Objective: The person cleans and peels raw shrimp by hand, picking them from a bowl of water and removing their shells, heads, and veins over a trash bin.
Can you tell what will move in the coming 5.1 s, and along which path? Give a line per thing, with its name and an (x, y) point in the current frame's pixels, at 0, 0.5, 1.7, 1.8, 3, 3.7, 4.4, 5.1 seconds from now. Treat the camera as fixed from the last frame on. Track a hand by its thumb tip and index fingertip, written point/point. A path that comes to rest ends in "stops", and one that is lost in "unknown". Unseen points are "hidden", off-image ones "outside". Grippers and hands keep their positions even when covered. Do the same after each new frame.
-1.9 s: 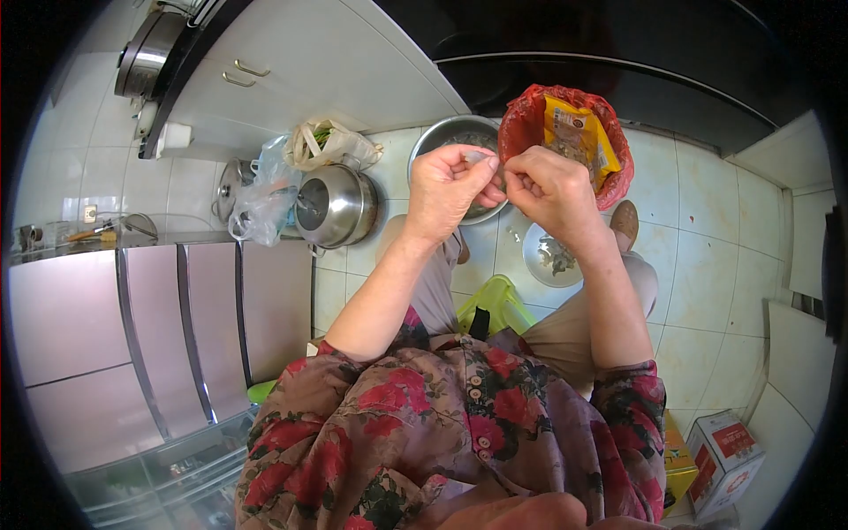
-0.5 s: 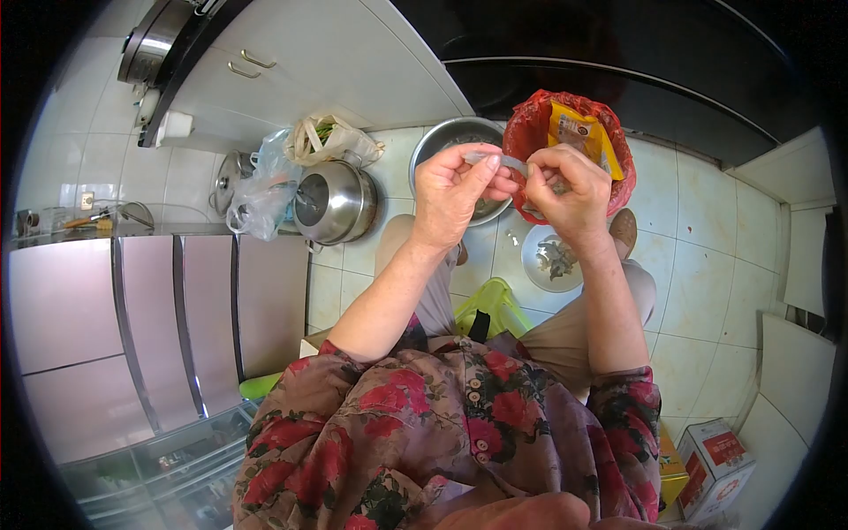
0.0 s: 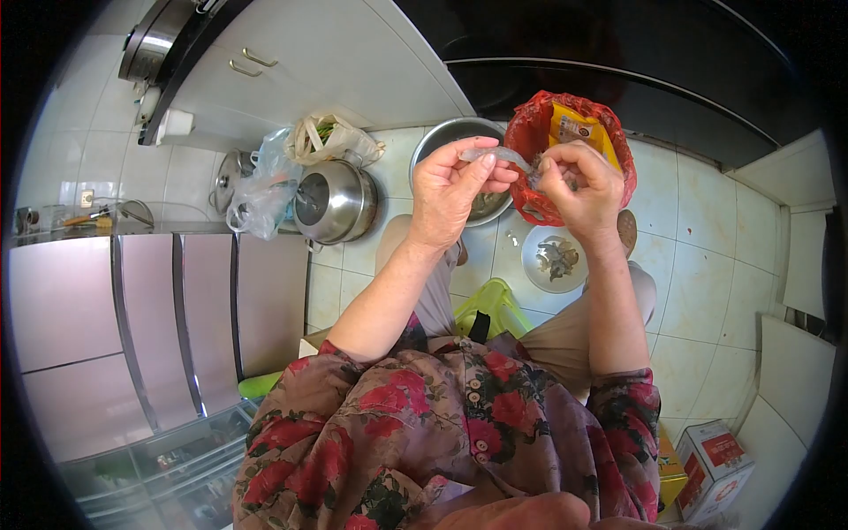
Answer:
peeled raw shrimp: (501, 154) (499, 151) (505, 162) (506, 162) (495, 153) (495, 148) (493, 147) (485, 145)
left hand: (488, 157)/(496, 142) (489, 159)/(495, 140) (502, 165)/(513, 157) (501, 161)/(514, 157) (479, 153)/(491, 143) (479, 151)/(493, 136) (477, 149)/(488, 136) (465, 146)/(479, 135)
right hand: (547, 163)/(549, 160) (560, 149)/(556, 141) (531, 177)/(532, 170) (532, 176)/(533, 169) (542, 162)/(541, 160) (532, 165)/(521, 161) (535, 169)/(530, 173) (537, 172)/(532, 175)

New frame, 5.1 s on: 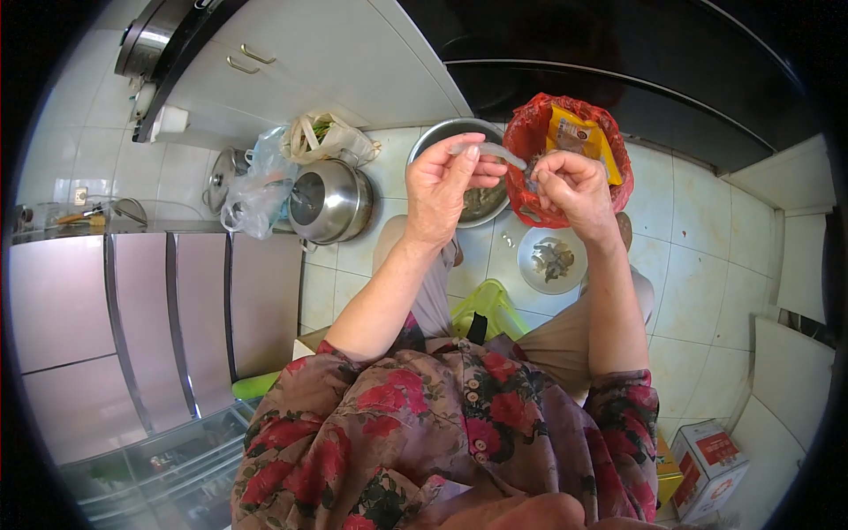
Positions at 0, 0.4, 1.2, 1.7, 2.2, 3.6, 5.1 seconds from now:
left hand: (471, 149)/(485, 138) (477, 153)/(490, 145) (490, 158)/(499, 160) (445, 173)/(449, 171) (462, 201)/(463, 199) (534, 110)/(535, 140) (558, 121)/(554, 126)
right hand: (541, 177)/(536, 180) (555, 157)/(549, 158) (546, 147)/(552, 152) (549, 152)/(546, 135) (551, 153)/(550, 143) (549, 152)/(550, 141) (562, 138)/(559, 148)

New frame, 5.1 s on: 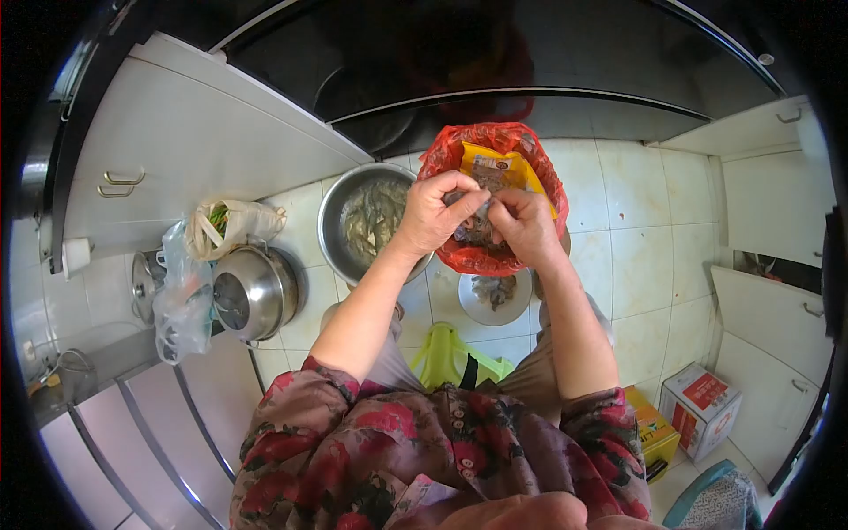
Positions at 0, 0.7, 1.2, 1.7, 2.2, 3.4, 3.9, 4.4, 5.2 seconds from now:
gray raw shrimp: (470, 203) (462, 200) (460, 201) (447, 188) (459, 198) (445, 198) (449, 204) (447, 196) (443, 194)
left hand: (483, 195)/(479, 200) (465, 206)/(464, 192) (466, 200)/(467, 187) (453, 187)/(452, 176) (465, 203)/(469, 185) (452, 204)/(457, 192) (455, 206)/(460, 195) (449, 200)/(455, 190) (444, 198)/(448, 186)
right hand: (489, 209)/(487, 219) (489, 190)/(490, 182) (506, 183)/(506, 182) (505, 192)/(506, 171) (485, 204)/(484, 186) (469, 205)/(469, 189) (471, 204)/(472, 195) (478, 203)/(479, 192) (490, 202)/(490, 198)

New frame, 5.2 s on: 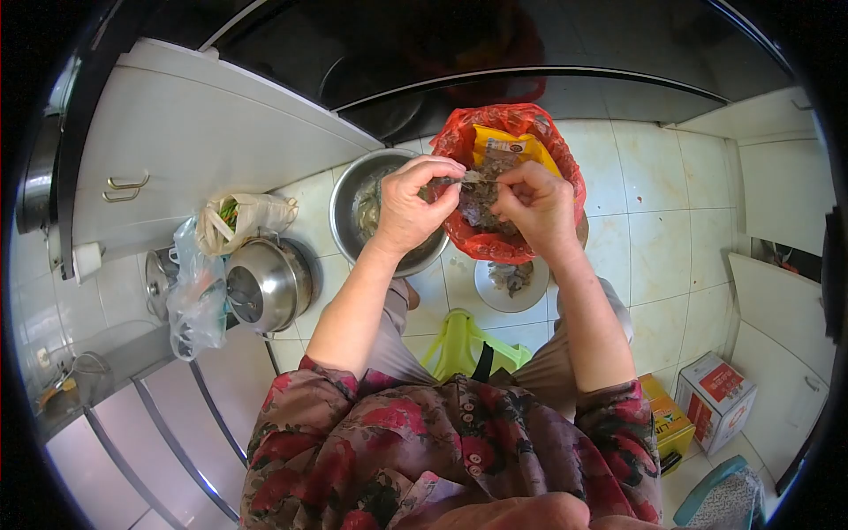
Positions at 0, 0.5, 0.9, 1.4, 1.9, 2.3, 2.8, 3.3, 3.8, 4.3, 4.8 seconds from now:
gray raw shrimp: (453, 180) (434, 173) (427, 168) (444, 174) (466, 177) (479, 171) (478, 171) (483, 180) (472, 203) (462, 217) (475, 208)
left hand: (454, 184)/(458, 172) (435, 181)/(438, 167) (430, 176)/(429, 158) (448, 167)/(452, 154) (474, 186)/(474, 163) (473, 182)/(477, 167) (471, 187)/(477, 162) (473, 189)/(477, 161) (465, 215)/(457, 182) (469, 231)/(474, 224) (477, 224)/(489, 222)
right hand: (504, 188)/(504, 184) (507, 183)/(507, 177) (507, 190)/(506, 177) (495, 187)/(500, 160) (490, 181)/(487, 174) (499, 170)/(489, 167) (508, 165)/(498, 166) (493, 184)/(481, 176) (478, 208)/(472, 213) (478, 237)/(475, 217) (488, 239)/(486, 216)

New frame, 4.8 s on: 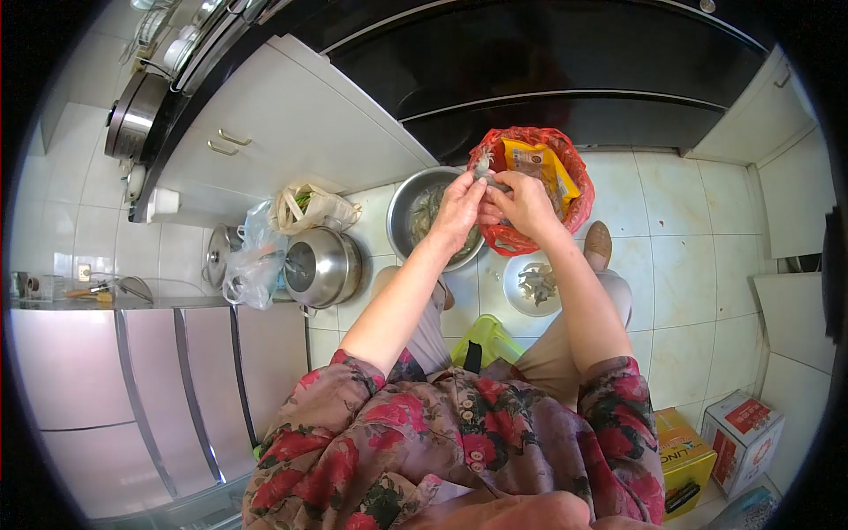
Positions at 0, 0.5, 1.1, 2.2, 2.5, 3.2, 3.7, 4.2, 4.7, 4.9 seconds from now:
right hand: (492, 191)/(494, 179) (490, 191)/(489, 181) (493, 189)/(490, 178) (493, 191)/(489, 181) (496, 190)/(495, 188) (494, 194)/(494, 184) (496, 183)/(493, 190) (494, 187)/(492, 187) (492, 188)/(489, 195) (492, 191)/(490, 198)

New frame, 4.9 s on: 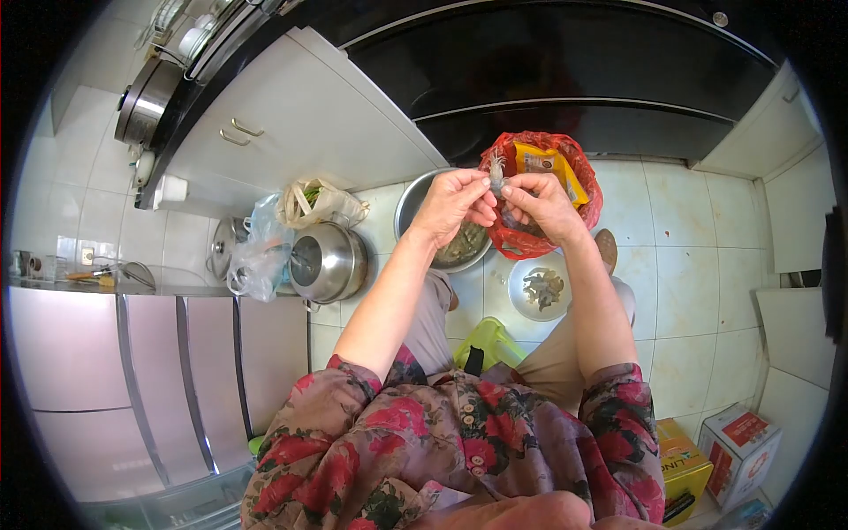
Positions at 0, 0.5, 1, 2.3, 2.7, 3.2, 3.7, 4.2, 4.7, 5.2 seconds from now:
gray raw shrimp: (497, 179) (491, 168) (514, 182) (532, 155) (515, 159) (502, 178) (504, 173) (507, 177) (508, 171) (511, 182)
left hand: (485, 178)/(495, 184) (485, 171)/(490, 174) (503, 183)/(506, 183) (515, 168)/(516, 164) (518, 167)/(521, 169) (502, 177)/(508, 182) (509, 184)/(514, 183) (502, 188)/(510, 187) (509, 186)/(503, 175) (506, 191)/(508, 182)
right hand: (504, 191)/(502, 198) (511, 173)/(521, 162) (510, 188)/(509, 195) (544, 163)/(535, 161) (524, 177)/(520, 162) (515, 193)/(507, 175) (513, 187)/(510, 180) (512, 188)/(510, 184) (522, 180)/(516, 184) (513, 192)/(512, 175)

